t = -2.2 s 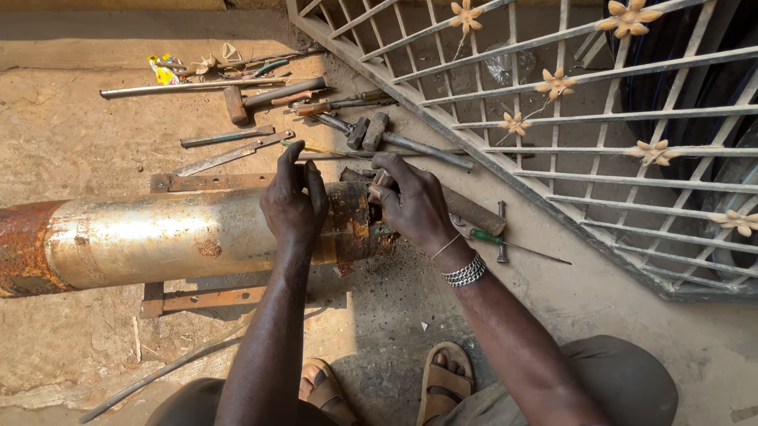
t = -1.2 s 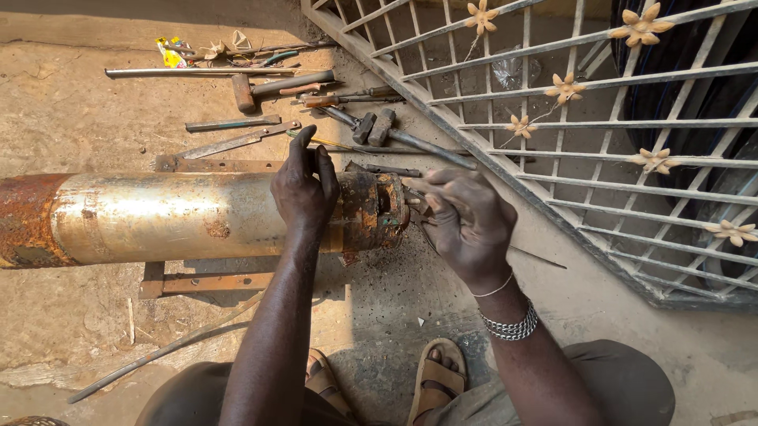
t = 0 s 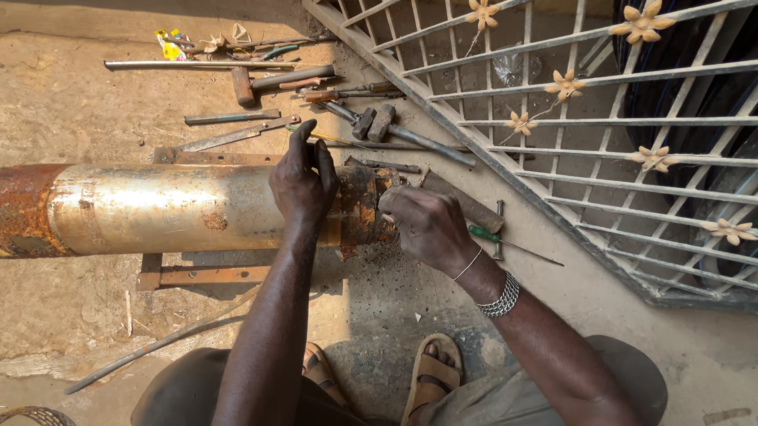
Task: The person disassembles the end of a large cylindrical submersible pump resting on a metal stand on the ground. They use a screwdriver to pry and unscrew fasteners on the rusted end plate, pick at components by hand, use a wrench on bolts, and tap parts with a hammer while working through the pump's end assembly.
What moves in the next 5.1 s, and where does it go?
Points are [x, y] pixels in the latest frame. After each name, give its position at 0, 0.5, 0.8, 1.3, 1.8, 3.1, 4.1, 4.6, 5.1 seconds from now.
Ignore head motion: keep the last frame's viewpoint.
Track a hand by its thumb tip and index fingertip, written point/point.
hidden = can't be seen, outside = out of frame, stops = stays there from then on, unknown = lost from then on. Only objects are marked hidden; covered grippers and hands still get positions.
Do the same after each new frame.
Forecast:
rusty cylindrical submersible pump: [180, 209] [182, 207] [182, 207] [181, 207] [182, 206] [182, 209] [188, 208] [202, 203] [213, 198]
short steel chisel: [388, 215] [383, 216] [390, 215] [470, 202] [416, 202] [397, 189] [452, 191] [415, 256] [415, 256]
left hand: [321, 142]/[313, 122] [322, 145]/[314, 124] [322, 141]/[312, 119] [322, 142]/[311, 122] [321, 142]/[311, 118] [318, 145]/[310, 122] [314, 149]/[308, 126] [315, 157]/[306, 138] [311, 162]/[301, 142]
right hand: [397, 210]/[390, 210] [393, 205]/[390, 206] [395, 209]/[396, 210] [457, 215]/[491, 208] [401, 201]/[414, 202] [406, 179]/[417, 167] [450, 178]/[469, 164] [435, 205]/[433, 198] [437, 203]/[436, 185]

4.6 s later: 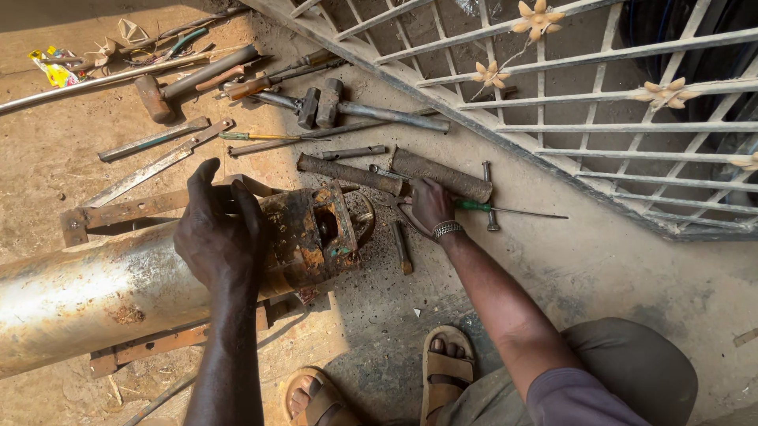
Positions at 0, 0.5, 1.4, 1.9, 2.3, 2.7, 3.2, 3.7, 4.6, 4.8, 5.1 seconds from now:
rusty cylindrical submersible pump: [101, 290] [109, 285] [107, 283] [111, 280] [112, 280] [113, 276] [112, 277] [109, 281] [103, 281] [100, 284] [100, 286]
steel combination wrench: [386, 174] [394, 166] [366, 144] [346, 125] [358, 128] [358, 136] [353, 136] [338, 140] [367, 241] [365, 146] [351, 132]
left hand: [237, 183]/[217, 164] [234, 193]/[212, 172] [247, 164]/[227, 142] [252, 160]/[230, 136] [256, 161]/[235, 138] [260, 158]/[237, 134] [257, 158]/[240, 140] [254, 163]/[235, 143] [259, 162]/[247, 148] stops
right hand: [409, 182]/[406, 175] [413, 176]/[409, 154] [344, 151]/[356, 153] [326, 116]/[340, 141] [337, 120]/[346, 143] [336, 120]/[339, 141] [332, 140]/[343, 149] [366, 51]/[343, 104] [418, 242]/[387, 248] [430, 74]/[391, 126] [388, 43]/[367, 105]

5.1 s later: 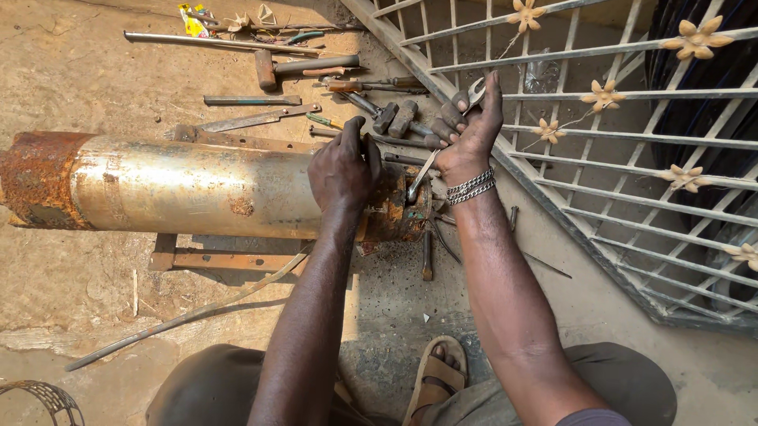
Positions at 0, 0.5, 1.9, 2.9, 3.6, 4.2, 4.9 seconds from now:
rusty cylindrical submersible pump: [210, 189] [212, 189] [217, 191] [217, 191] [245, 184] [287, 184] [266, 188]
short steel chisel: [426, 256] [426, 256] [426, 256] [426, 256] [428, 252] [465, 180] [451, 67]
steel combination wrench: [447, 136] [448, 192] [438, 136] [426, 122] [407, 148] [379, 147] [385, 148]
left hand: [368, 140]/[360, 122] [389, 161]/[397, 137] [368, 148]/[363, 111] [407, 169]/[408, 144] [410, 179]/[400, 183] [397, 178]/[388, 182] [398, 176]/[390, 185]
right hand: [502, 80]/[467, 119] [489, 163]/[461, 179] [428, 92]/[437, 140] [410, 110]/[402, 136] [408, 252]/[429, 235] [460, 174]/[464, 175] [436, 91]/[415, 56]

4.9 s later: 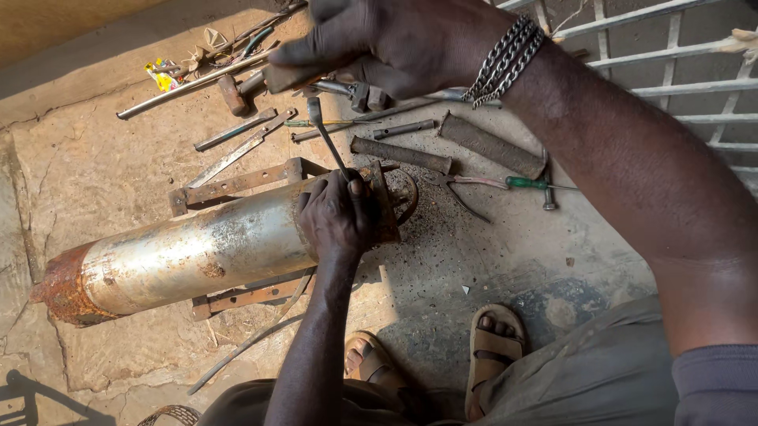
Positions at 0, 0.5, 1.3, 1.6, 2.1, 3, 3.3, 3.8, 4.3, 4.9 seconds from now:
short steel chisel: [302, 71] [289, 106] [321, 123] [353, 4] [324, 187] [443, 192] [446, 186] [472, 174] [489, 135] [266, 176]
steel combination wrench: [332, 150] [327, 158] [321, 166] [318, 183] [314, 218] [306, 232] [338, 202] [383, 195] [495, 200] [487, 194]
left hand: [353, 177]/[356, 184] [350, 179]/[353, 185] [352, 183]/[355, 190] [353, 190]/[355, 198] [351, 201]/[349, 189] [340, 203]/[333, 222] [358, 172]/[363, 205] [419, 197]/[415, 207] [484, 195]/[468, 151] [285, 183]/[268, 168]
right hand: [332, 84]/[277, 65] [334, 95]/[266, 77] [341, 112]/[316, 108] [373, 32]/[352, 38] [316, 178]/[274, 162] [451, 199]/[439, 185] [464, 201]/[450, 177] [466, 180]/[469, 168] [480, 138]/[476, 139] [395, 100]/[386, 88]

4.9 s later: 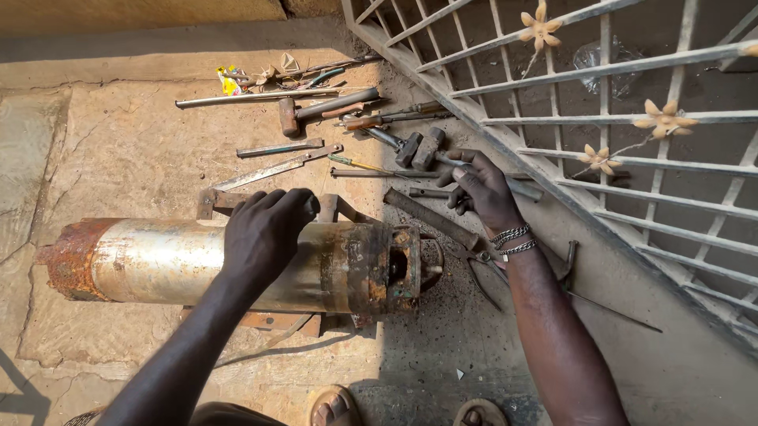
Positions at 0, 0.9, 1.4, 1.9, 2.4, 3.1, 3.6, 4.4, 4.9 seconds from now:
rusty cylindrical submersible pump: [237, 264] [216, 262] [194, 284] stops
short steel chisel: [308, 207] [296, 217] [280, 174] [430, 222] [446, 235] [459, 231] [442, 212] [449, 223] [442, 215]
metal-handled club hammer: [402, 147] [377, 132] [561, 308] [510, 312] [510, 311] outside [554, 277] [634, 274] [562, 244]
left hand: [325, 219]/[313, 201] [302, 222]/[292, 208] [310, 183]/[300, 160] [443, 247]/[440, 212] [454, 257]/[456, 223] [461, 256]/[465, 225] [451, 237]/[447, 220] [455, 250]/[453, 222] [452, 240]/[454, 224]
right hand: [450, 173]/[442, 158] [375, 120]/[376, 123] [509, 319]/[511, 285] [488, 329]/[497, 305] [494, 332]/[503, 309] outside/[685, 278] [563, 285]/[542, 279] [663, 297]/[594, 272] [575, 259]/[541, 270]

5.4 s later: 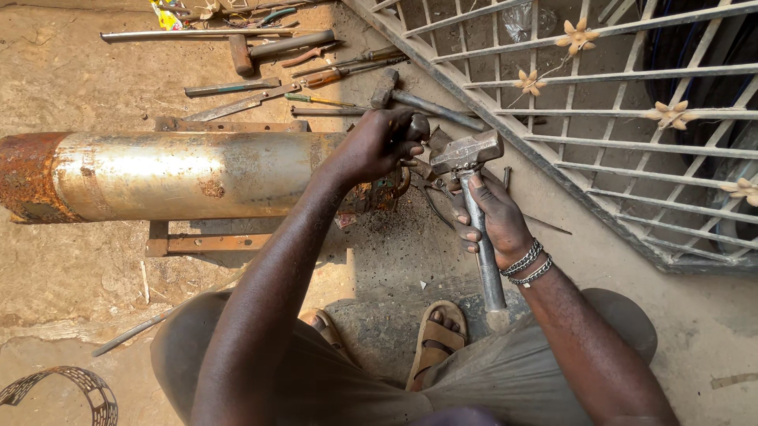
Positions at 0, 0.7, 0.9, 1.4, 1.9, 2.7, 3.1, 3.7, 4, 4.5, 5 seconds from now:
short steel chisel: [416, 130] [417, 127] [416, 127] [410, 114] [412, 126] [405, 116] [411, 129] [412, 129] [409, 121] [411, 126] [430, 152]
metal-handled club hammer: [469, 172] [516, 127] [698, 80] [502, 141] [484, 151] [502, 138] [485, 159] [681, 39] [503, 142] [483, 169] [711, 66]
left hand: [421, 152]/[416, 136] [426, 150]/[418, 131] [424, 149]/[418, 130] [420, 138]/[421, 126] [420, 147]/[418, 133] [417, 140]/[417, 126] [418, 148]/[415, 136] [421, 152]/[421, 134] [420, 143]/[421, 128] [419, 145]/[418, 135] [433, 169]/[441, 145]
right hand: [479, 177]/[456, 189] [536, 145]/[497, 154] outside/[642, 36] [509, 154]/[491, 171] [490, 163]/[472, 181] [510, 154]/[497, 172] [493, 174]/[479, 188] [749, 18]/[677, 2] [509, 166]/[498, 177] [492, 187]/[477, 199] [733, 103]/[639, 118]

